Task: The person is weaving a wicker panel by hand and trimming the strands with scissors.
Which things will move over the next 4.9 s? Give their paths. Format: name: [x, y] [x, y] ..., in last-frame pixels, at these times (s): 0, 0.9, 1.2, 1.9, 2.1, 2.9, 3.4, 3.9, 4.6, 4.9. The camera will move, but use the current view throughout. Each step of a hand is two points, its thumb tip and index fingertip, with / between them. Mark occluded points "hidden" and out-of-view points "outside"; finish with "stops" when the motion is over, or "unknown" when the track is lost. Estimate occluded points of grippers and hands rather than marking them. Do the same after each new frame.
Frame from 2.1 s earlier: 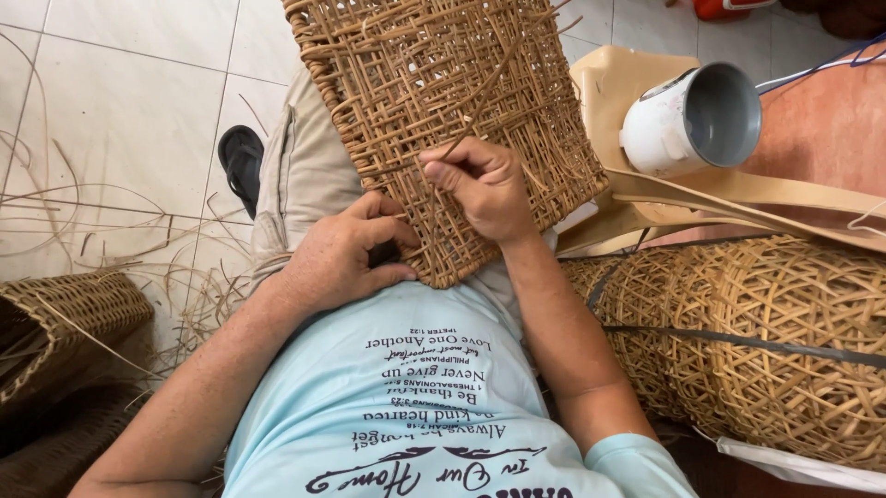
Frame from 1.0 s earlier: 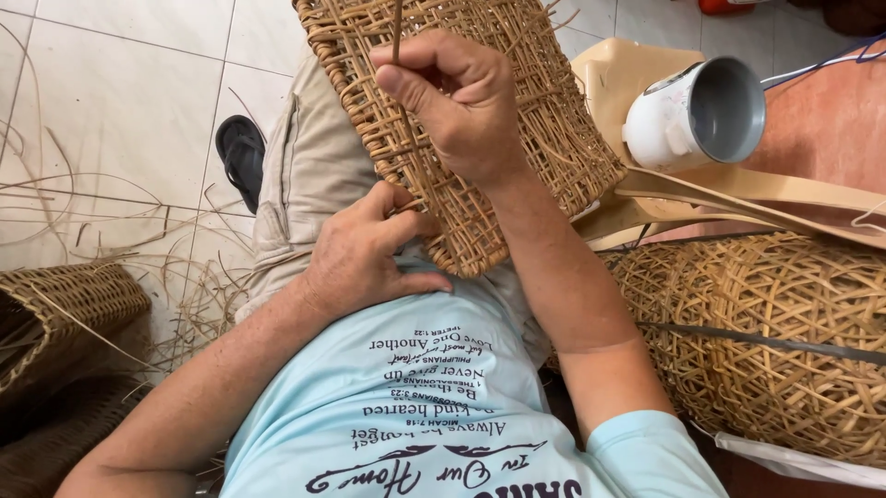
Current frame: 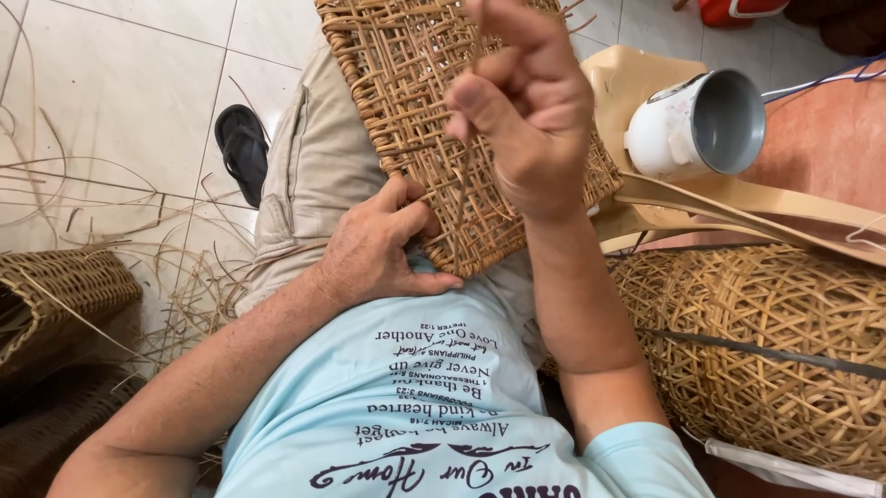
woven wicker panel: [450, 91] [463, 97] [464, 97] [463, 101] [464, 99] [467, 102] [464, 88] [468, 76] [475, 93] [473, 95]
thin rattan weaving strand: [471, 125] [537, 270] [476, 322] [490, 365] [492, 367] [487, 380] [491, 376] [491, 379] [496, 388] [496, 388]
left hand: [459, 284]/[421, 239] [458, 281]/[428, 233] [458, 281]/[430, 232] [462, 274]/[443, 245] [463, 272]/[444, 248] [466, 273]/[450, 248] [462, 273]/[454, 260] [464, 277]/[456, 265] stops
right hand: [454, 81]/[478, 8] [535, 244]/[529, 229] [481, 260]/[486, 254] [497, 292]/[493, 301] [504, 300]/[499, 303] [485, 296]/[467, 295] [496, 285]/[473, 291] [489, 298]/[466, 297] stops

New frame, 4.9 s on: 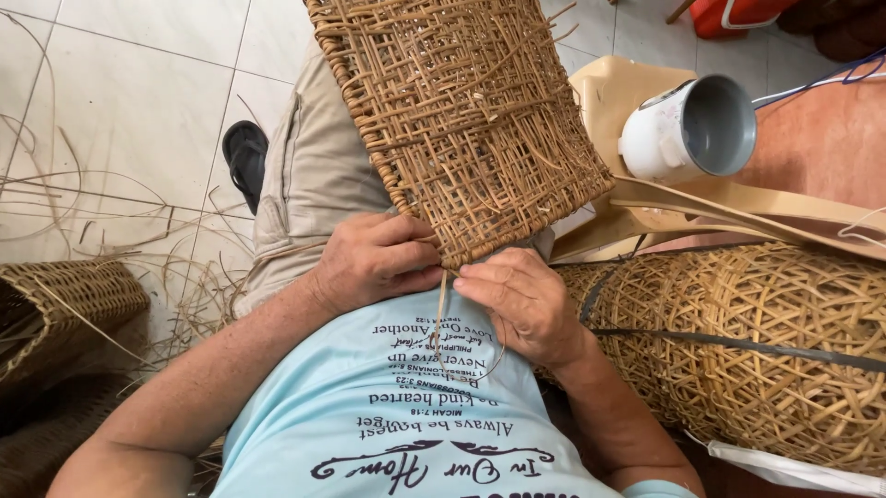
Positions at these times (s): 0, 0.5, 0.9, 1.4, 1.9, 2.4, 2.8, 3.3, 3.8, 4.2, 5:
thin rattan weaving strand: [476, 376] [474, 372] [474, 366] [475, 359] [477, 366] [470, 367] [478, 367] [484, 371] [473, 373] [467, 361] [486, 357]
right hand: [474, 291]/[452, 287] [471, 276]/[447, 278] [468, 269]/[446, 281] [465, 267]/[447, 271] [474, 278]/[450, 278] [459, 272]/[441, 277] [466, 283]/[447, 282] [472, 284]/[456, 282] [469, 282]/[447, 281] [457, 265]/[437, 271] [485, 266]/[467, 266]

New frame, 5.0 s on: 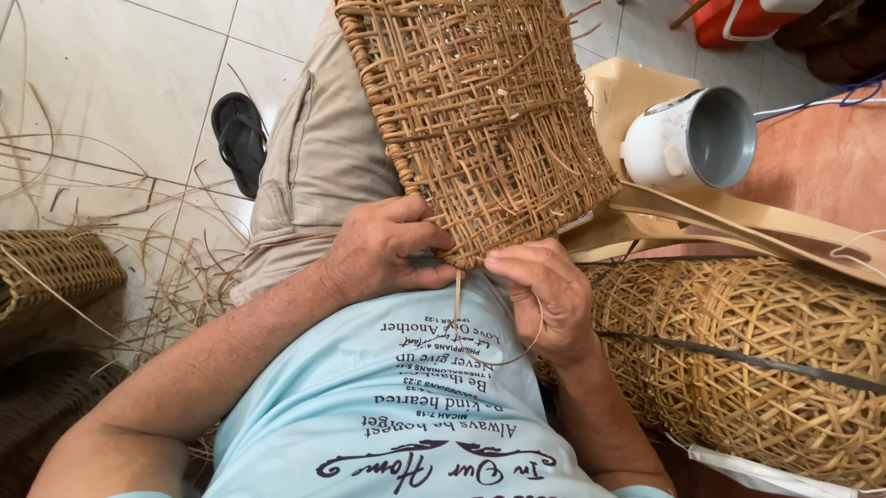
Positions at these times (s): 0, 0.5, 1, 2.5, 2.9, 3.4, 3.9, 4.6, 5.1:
thin rattan weaving strand: [501, 362] [490, 343] [470, 364] [459, 362] [457, 359] [458, 357] [479, 352] stops
left hand: [462, 271]/[448, 247] [463, 271]/[446, 246] [464, 270]/[449, 249] [460, 268]/[443, 249] [459, 268]/[442, 248] [459, 266]/[440, 249] [461, 267]/[451, 252] [461, 258]/[427, 252] [462, 256]/[435, 256]
right hand: [505, 269]/[485, 267] [491, 260]/[479, 259] [480, 278]/[458, 280] [457, 287]/[446, 285] [465, 282]/[448, 280] [457, 275]/[444, 276] [466, 278]/[461, 276] [467, 268]/[456, 269] [466, 267]/[457, 269]

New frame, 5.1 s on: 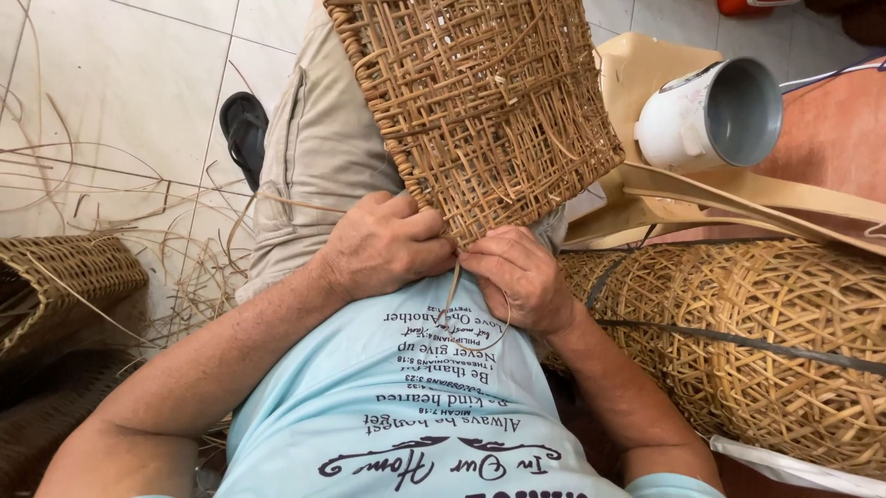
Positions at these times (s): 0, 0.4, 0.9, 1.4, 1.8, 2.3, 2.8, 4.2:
thin rattan weaving strand: [482, 349] [480, 342] [478, 342] [476, 338] [477, 340] [479, 340] [473, 338] [467, 330]
left hand: [463, 251]/[436, 252] [465, 249]/[432, 246] [462, 250]/[433, 242] [462, 248]/[440, 241] [462, 251]/[434, 245] [462, 250]/[434, 245] [461, 253]/[446, 241] [463, 256]/[451, 236]

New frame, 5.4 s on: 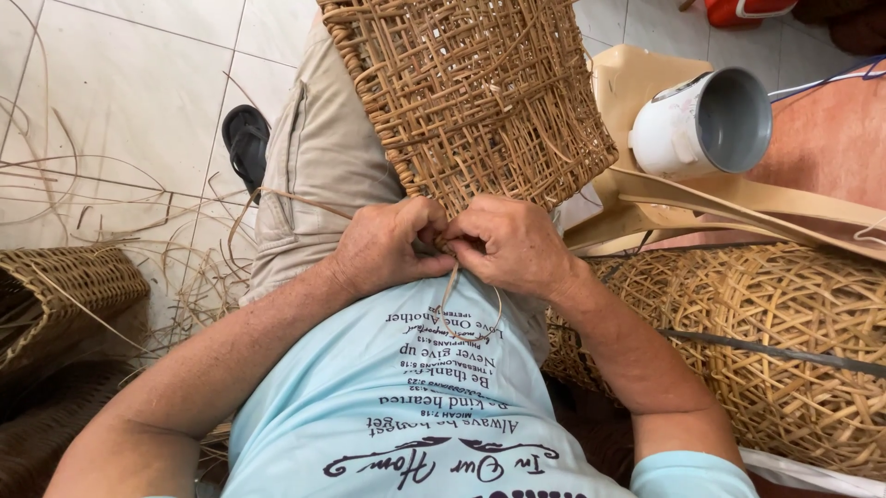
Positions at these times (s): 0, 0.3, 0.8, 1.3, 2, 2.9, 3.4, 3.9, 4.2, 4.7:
thin rattan weaving strand: [473, 340] [474, 337] [463, 300] [441, 174] [399, 182] [361, 270] [479, 316] [461, 190] [478, 176] [458, 155]
left hand: [459, 262]/[440, 227] [461, 263]/[446, 215] [460, 263]/[422, 231] [450, 267]/[436, 224] [451, 265]/[445, 221] [457, 267]/[442, 218] [453, 267]/[446, 209] [407, 218]/[420, 193] [419, 233]/[436, 213] [419, 233]/[431, 219]
right hand: [452, 240]/[449, 238] [449, 242]/[457, 242] [422, 170]/[426, 172] [423, 84]/[428, 95] [312, 35]/[312, 39] [439, 236]/[442, 228] [429, 228]/[431, 233] [445, 209]/[444, 210] [460, 196]/[455, 189] [448, 199]/[451, 174]

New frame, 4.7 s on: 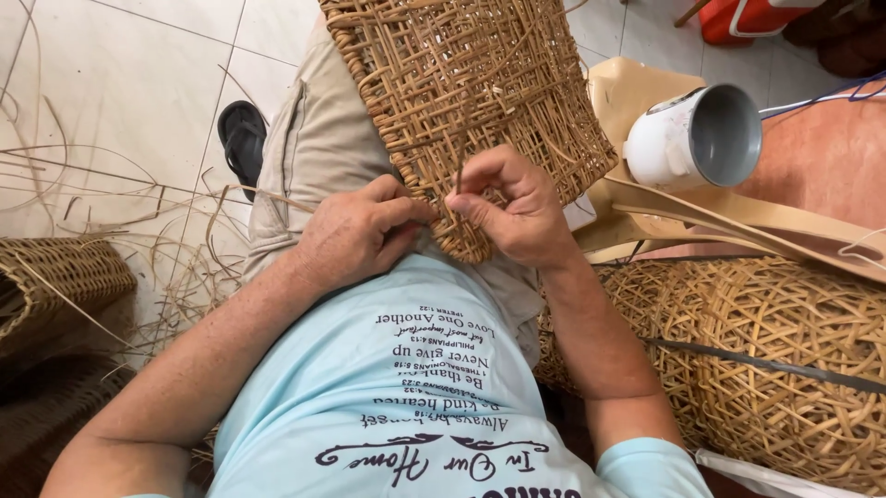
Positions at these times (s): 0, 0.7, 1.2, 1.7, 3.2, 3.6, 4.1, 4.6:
thin rattan weaving strand: [461, 155] [417, 167] [452, 190] [489, 246] [449, 299] [460, 289] stops
left hand: [418, 233]/[431, 218] [411, 222]/[432, 220] [420, 217]/[431, 199] [426, 194]/[430, 200] [425, 207]/[419, 191] stops
right hand: [449, 199]/[453, 174] [416, 160]/[400, 158] [486, 218]/[473, 206] [457, 233]/[458, 215] [434, 233]/[428, 236] [442, 236]/[434, 238] [440, 245]/[432, 246] [443, 247]/[437, 251]

